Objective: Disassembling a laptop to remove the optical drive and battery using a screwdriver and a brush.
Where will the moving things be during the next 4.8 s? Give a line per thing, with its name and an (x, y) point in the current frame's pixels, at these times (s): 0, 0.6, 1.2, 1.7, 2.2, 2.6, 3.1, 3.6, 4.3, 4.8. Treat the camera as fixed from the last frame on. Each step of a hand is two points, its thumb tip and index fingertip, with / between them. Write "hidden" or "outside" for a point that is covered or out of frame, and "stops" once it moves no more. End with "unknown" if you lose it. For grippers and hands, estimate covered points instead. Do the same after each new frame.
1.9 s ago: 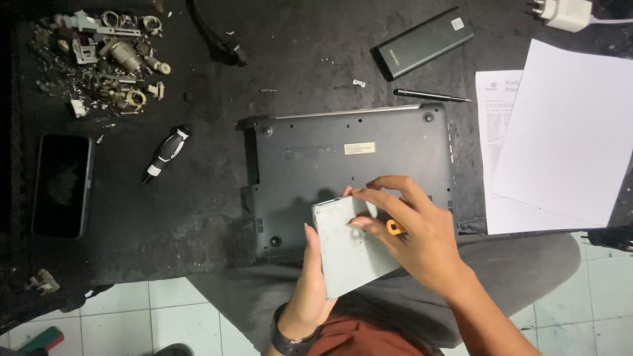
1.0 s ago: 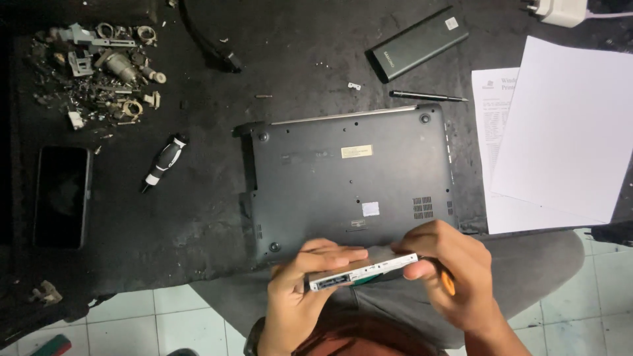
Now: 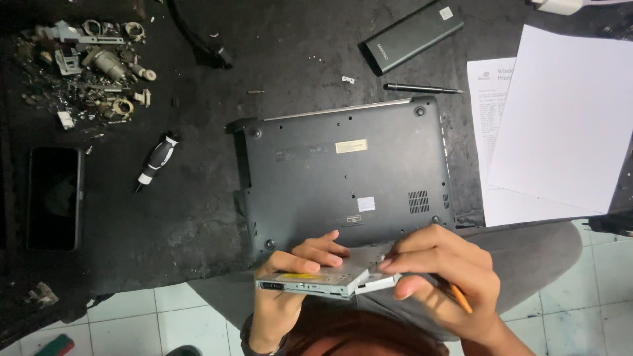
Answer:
silver optical drive: (328, 273) (324, 281) (318, 238) (330, 198) (384, 210) (399, 233) (390, 259) (373, 243) (309, 183) (322, 191)
orange-handled brush: (461, 299) (452, 293) (425, 247) (418, 213) (390, 240) (420, 251) (474, 269) (462, 249) (444, 141) (453, 145)
left hand: (312, 277)/(314, 273) (310, 282)/(307, 278) (298, 253)/(292, 237) (315, 260)/(284, 192) (361, 265)/(360, 219) (374, 273)/(369, 244) (345, 272)/(344, 263) (359, 265)/(342, 232) (301, 202)/(266, 172) (302, 205)/(283, 193)
right hand: (400, 286)/(385, 265) (393, 284)/(378, 284) (389, 225)/(385, 228) (381, 200)/(394, 223) (362, 240)/(369, 259) (374, 234)/(371, 229) (433, 258)/(407, 237) (415, 239)/(413, 237) (448, 153)/(434, 124) (455, 116)/(456, 97)

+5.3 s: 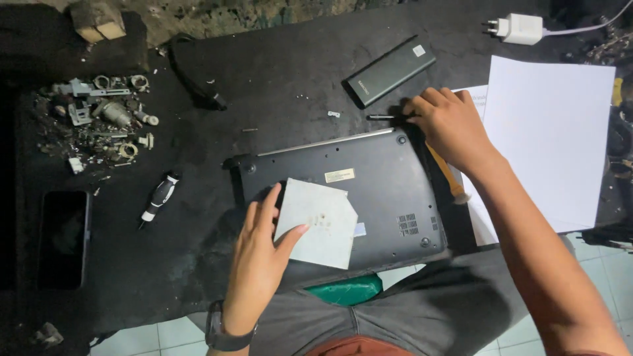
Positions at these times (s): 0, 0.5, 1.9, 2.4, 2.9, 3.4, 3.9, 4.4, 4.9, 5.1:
thin black precision screwdriver: (398, 118) (405, 127) (399, 45) (383, 63) (275, 280) (281, 283) (293, 275) (286, 278) (279, 283) (278, 284)
dark screwdriver bit case: (391, 71) (391, 71) (395, 66) (411, 74) (321, 274) (330, 273) (335, 267) (336, 263) (336, 256) (335, 254)
left hand: (303, 228)/(278, 185) (304, 235)/(288, 193) (391, 87)/(373, 72) (397, 107)/(370, 90) (310, 290)/(276, 303) (319, 293)/(301, 294) (327, 289)/(303, 294) (321, 293)/(302, 296) (318, 297)/(308, 280) (316, 297)/(307, 290)
right hand: (422, 116)/(414, 110) (441, 138)/(419, 121) (431, 246)/(423, 246) (473, 231)/(458, 223) (380, 254)/(352, 236) (405, 225)/(396, 213) (370, 224)/(365, 236) (383, 194)/(391, 212) (455, 189)/(411, 137) (419, 198)/(415, 190)

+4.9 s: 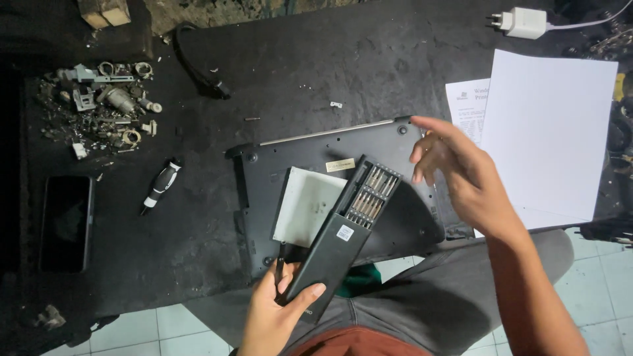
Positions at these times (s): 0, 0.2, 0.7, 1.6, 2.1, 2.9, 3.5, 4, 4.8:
thin black precision screwdriver: (280, 269) (278, 270) (281, 273) (278, 265) (282, 268) (310, 275) (280, 249) (273, 213) (278, 224)
dark screwdriver bit case: (336, 243) (335, 243) (337, 248) (330, 250) (331, 262) (426, 76) (397, 68) (411, 82) (411, 82)
left hand: (318, 283)/(309, 267) (316, 283)/(307, 277) (321, 289)/(282, 298) (320, 282)/(298, 287) (327, 283)/(285, 292) (302, 279)/(326, 281) (283, 257)/(300, 259) (293, 217)/(277, 239) (286, 226)/(301, 227)
right hand: (456, 176)/(414, 122) (420, 184)/(416, 175) (424, 177)/(387, 191) (376, 211)/(365, 189) (362, 239)/(352, 204) (413, 45)/(418, 29) (391, 59)/(393, 48) (318, 92)/(316, 83) (321, 145)/(321, 142)

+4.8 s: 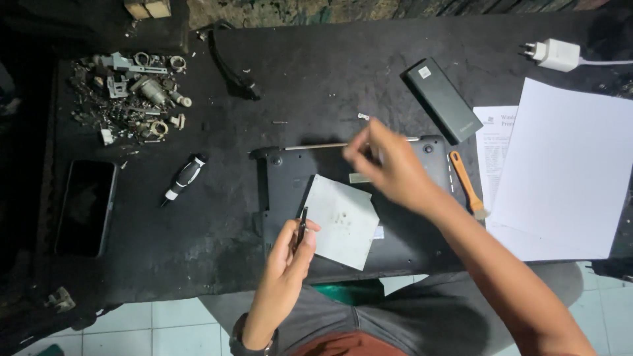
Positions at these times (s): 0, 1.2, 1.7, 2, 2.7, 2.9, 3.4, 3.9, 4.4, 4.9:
thin black precision screwdriver: (301, 230) (327, 292) (336, 298) (355, 293) (358, 296) (327, 294) (444, 263) (448, 260) (501, 312) (481, 313)
small metal screwdriver bit: (280, 123) hidden (401, 286) (395, 270) (370, 287) (285, 258) (399, 227) (399, 230) (404, 286) (390, 278)
left hand: (310, 233)/(322, 236) (364, 298)/(363, 304) (338, 294)/(361, 307) (355, 297)/(376, 300) (361, 301)/(376, 301) (312, 274)/(320, 280) (354, 238)/(352, 220) (356, 218)/(348, 218) (363, 256)/(377, 259) (374, 267)/(383, 278)
right hand: (351, 156)/(351, 154) (385, 315)/(359, 298) (396, 289)/(402, 285) (398, 275)/(400, 263) (373, 283)/(368, 278) (367, 287)/(374, 267) (460, 278)/(440, 254) (449, 265)/(446, 253) (487, 320)/(470, 297) (464, 317)/(450, 297)

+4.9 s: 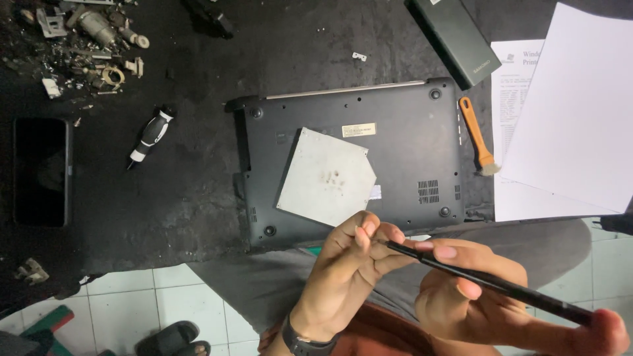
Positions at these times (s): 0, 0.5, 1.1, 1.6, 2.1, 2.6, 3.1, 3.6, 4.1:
thin black precision screwdriver: (487, 281) (470, 283) (444, 156) (401, 140) (385, 142) (376, 149) (375, 150) (377, 149) (375, 145)
small metal screwdriver bit: (382, 242) (376, 236) (381, 162) (364, 150) hidden hidden hidden hidden hidden
left hand: (363, 230)/(374, 242) (364, 229)/(373, 239) (365, 214)/(365, 177) (366, 239)/(363, 168) stops
right hand: (467, 287)/(450, 262) (449, 298)/(440, 253) (422, 158)/(497, 145) (397, 149)/(429, 126) (383, 150)/(403, 128) (368, 156)/(390, 141) (378, 155)/(387, 142) (383, 156)/(392, 141) (372, 161)/(388, 131)

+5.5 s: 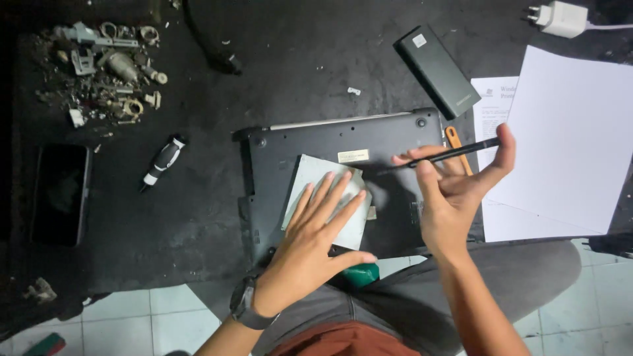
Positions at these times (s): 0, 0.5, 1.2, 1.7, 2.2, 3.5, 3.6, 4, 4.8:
thin black precision screwdriver: (445, 154) (422, 177) (426, 175) (428, 175) (423, 177) (453, 280) (446, 280) (451, 243) (460, 234)
small metal screwdriver bit: (384, 171) (373, 195) (376, 193) (378, 194) (374, 196) (348, 232) (342, 233) (345, 231) (354, 225)
left hand: (374, 258)/(368, 189) (327, 70)/(319, 65) (323, 66)/(314, 68) (324, 68)/(308, 66) (322, 65)/(308, 64) (331, 216)/(352, 224) (327, 220)/(342, 237) (330, 223)/(349, 233) (338, 216)/(359, 224)
right hand: (423, 160)/(497, 129) (410, 183)/(472, 149) (413, 184)/(466, 147) (414, 182)/(467, 147) (412, 184)/(469, 148) (416, 272)/(411, 254) (410, 268)/(404, 251) (422, 243)/(484, 239) (425, 219)/(524, 231)

